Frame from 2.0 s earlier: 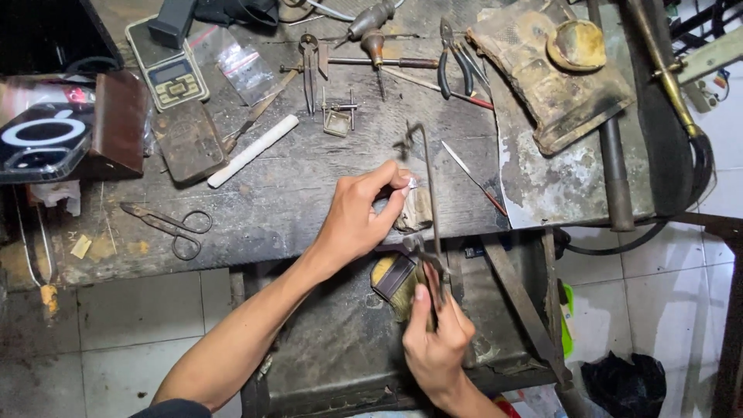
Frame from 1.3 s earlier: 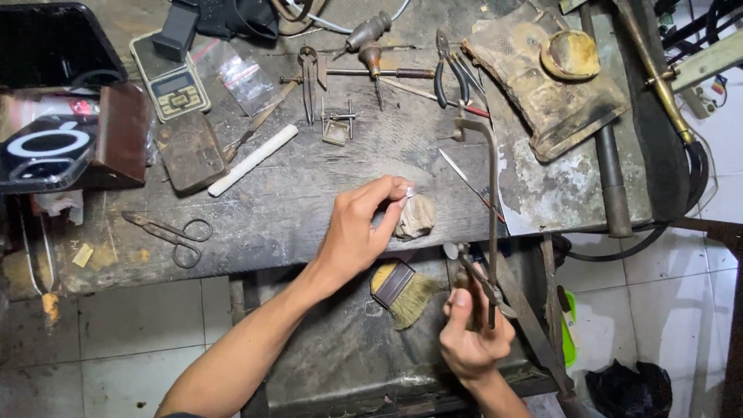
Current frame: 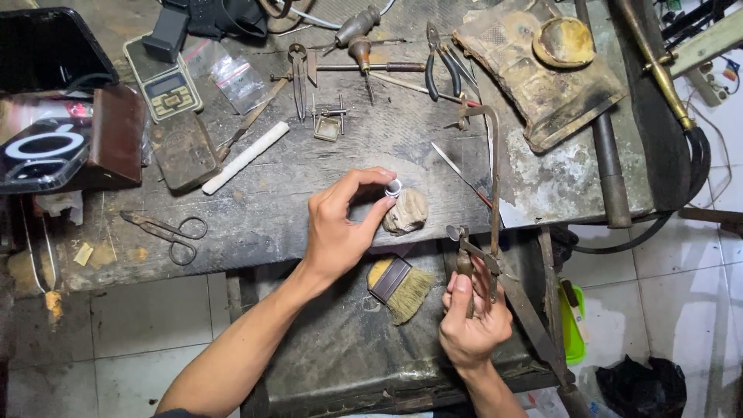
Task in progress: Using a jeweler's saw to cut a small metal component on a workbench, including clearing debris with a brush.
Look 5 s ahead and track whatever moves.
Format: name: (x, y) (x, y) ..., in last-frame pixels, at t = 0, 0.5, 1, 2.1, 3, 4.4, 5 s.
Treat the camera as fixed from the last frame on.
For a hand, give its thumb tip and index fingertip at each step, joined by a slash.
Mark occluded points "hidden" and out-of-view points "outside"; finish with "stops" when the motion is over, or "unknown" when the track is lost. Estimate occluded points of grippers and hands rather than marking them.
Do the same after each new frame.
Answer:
jeweler's saw with wooden handle: (485, 221) (501, 220) (498, 223) (482, 228) (410, 254) (442, 227) (410, 226)
small silver ring: (392, 187) (354, 191) (354, 191) (354, 191) (354, 191) (401, 186) (399, 187)
white wax stick: (246, 157) (246, 157) (246, 157) (246, 157) (385, 256) (238, 174) (238, 174)
left hand: (393, 198)/(387, 182) (366, 213)/(357, 193) (427, 303)/(415, 300) (330, 205)/(335, 196) (380, 263)/(391, 242) (403, 192)/(410, 177) (392, 190)/(384, 196)
right hand: (465, 279)/(473, 263) (472, 284)/(482, 268) (472, 286)/(487, 272) (461, 293)/(471, 296) (420, 304)/(433, 287) (444, 297)/(451, 279) (422, 284)/(428, 260)

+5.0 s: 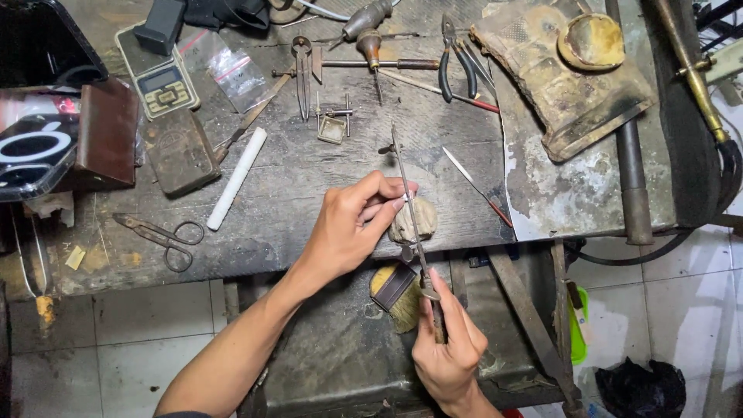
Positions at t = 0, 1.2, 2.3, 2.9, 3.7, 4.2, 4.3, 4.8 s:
jeweler's saw with wooden handle: (417, 238) (422, 243) (432, 247) (431, 248) (433, 251) (429, 240) (427, 233) (426, 249)
right hand: (428, 300)/(435, 276) (424, 307)/(431, 289) (424, 315)/(427, 297) (428, 313)/(436, 292) (430, 316)/(438, 293) (429, 303)/(433, 281) (426, 297)/(430, 274) (424, 313)/(428, 295)

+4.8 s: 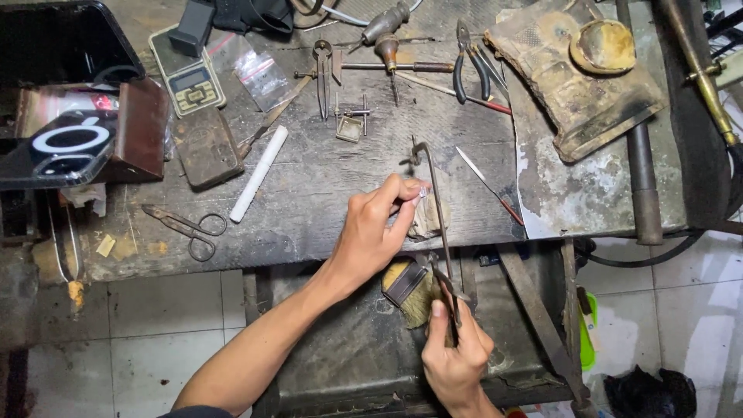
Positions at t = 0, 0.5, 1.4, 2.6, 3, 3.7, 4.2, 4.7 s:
jeweler's saw with wooden handle: (439, 244) (497, 207) (494, 194) stops
small silver ring: (423, 192) (422, 191) (410, 193) (386, 294) (384, 293) (381, 292) (363, 298) (388, 297)
flat bristle brush with yellow grip: (407, 288) (407, 288) (402, 287) (422, 281) (410, 293) (421, 301) (436, 313) (446, 305)
left hand: (411, 200)/(410, 203) (414, 201)/(414, 199) (415, 205)/(414, 180) (391, 303)/(388, 270) (375, 299)/(385, 277) (384, 298)/(388, 280) (364, 298)/(365, 294) (392, 307)/(391, 292)
right hand: (436, 306)/(440, 289) (523, 264)/(545, 247) (392, 311)/(401, 263) (439, 294)/(446, 276) (417, 309)/(441, 290) (416, 316)/(432, 292) (424, 329)/(450, 319) (440, 317)/(452, 301)

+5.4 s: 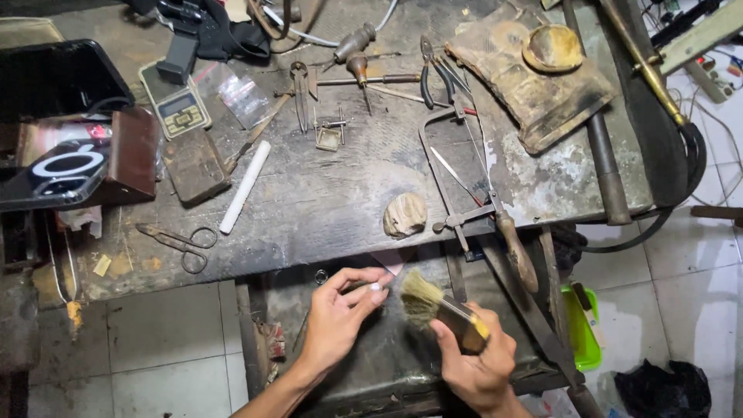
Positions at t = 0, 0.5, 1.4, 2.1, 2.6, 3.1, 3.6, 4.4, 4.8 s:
jeweler's saw with wooden handle: (467, 193) (467, 193) (467, 193) (467, 193) (467, 193) (467, 193) (469, 188) (530, 149) (531, 148)
small silver ring: (376, 287) (391, 287) (411, 219) (418, 226) (416, 227) (415, 223) (406, 216) stops
flat bristle brush with yellow grip: (446, 311) (445, 300) (428, 319) stops
left hand: (382, 292)/(378, 281) (394, 292)/(396, 285) (410, 229)/(407, 206) (416, 231)/(412, 209) (417, 229)/(414, 214) (416, 227)/(412, 203) (411, 225)/(406, 214) stops
right hand: (436, 327)/(463, 309) (441, 313)/(458, 312) (419, 225)/(418, 202) (425, 229)/(426, 220) (426, 231)/(425, 219) (422, 232)/(424, 224) (497, 238)/(519, 204) (496, 189)/(498, 173) (460, 196)/(454, 184)

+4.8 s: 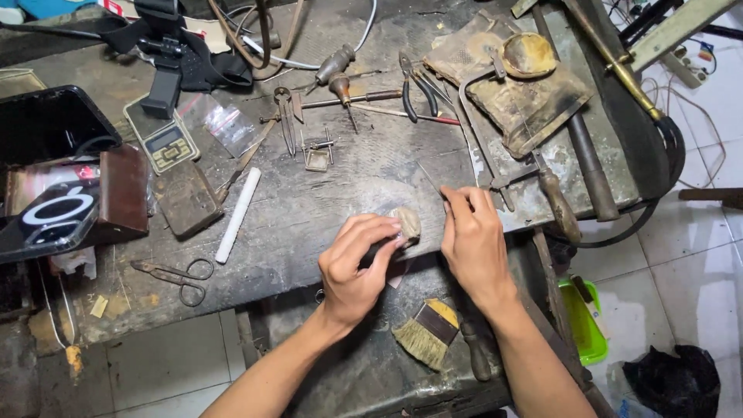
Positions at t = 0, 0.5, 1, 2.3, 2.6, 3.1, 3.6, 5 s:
small silver ring: (401, 236) (396, 234) (394, 232) (394, 231) (396, 229) (389, 225) (386, 225) (383, 228)
left hand: (404, 235)/(401, 229) (403, 236)/(400, 225) (402, 236)/(399, 223) (399, 234)/(393, 216) (398, 232)/(395, 221) (392, 230)/(385, 210) stops

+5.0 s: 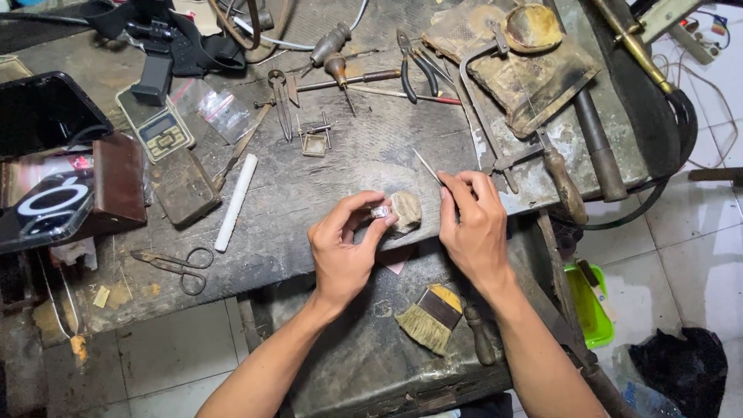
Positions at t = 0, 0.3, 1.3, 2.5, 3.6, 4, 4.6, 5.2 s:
small silver ring: (381, 212) (383, 212) (386, 211) (382, 211) (381, 212) (381, 211) (388, 211) (401, 222)
left hand: (392, 215)/(382, 196) (393, 215)/(382, 195) (394, 213)/(386, 203) (395, 216)/(378, 188) (395, 215)/(381, 190) (395, 214)/(382, 200) (393, 215)/(384, 199) (403, 222)/(406, 218)

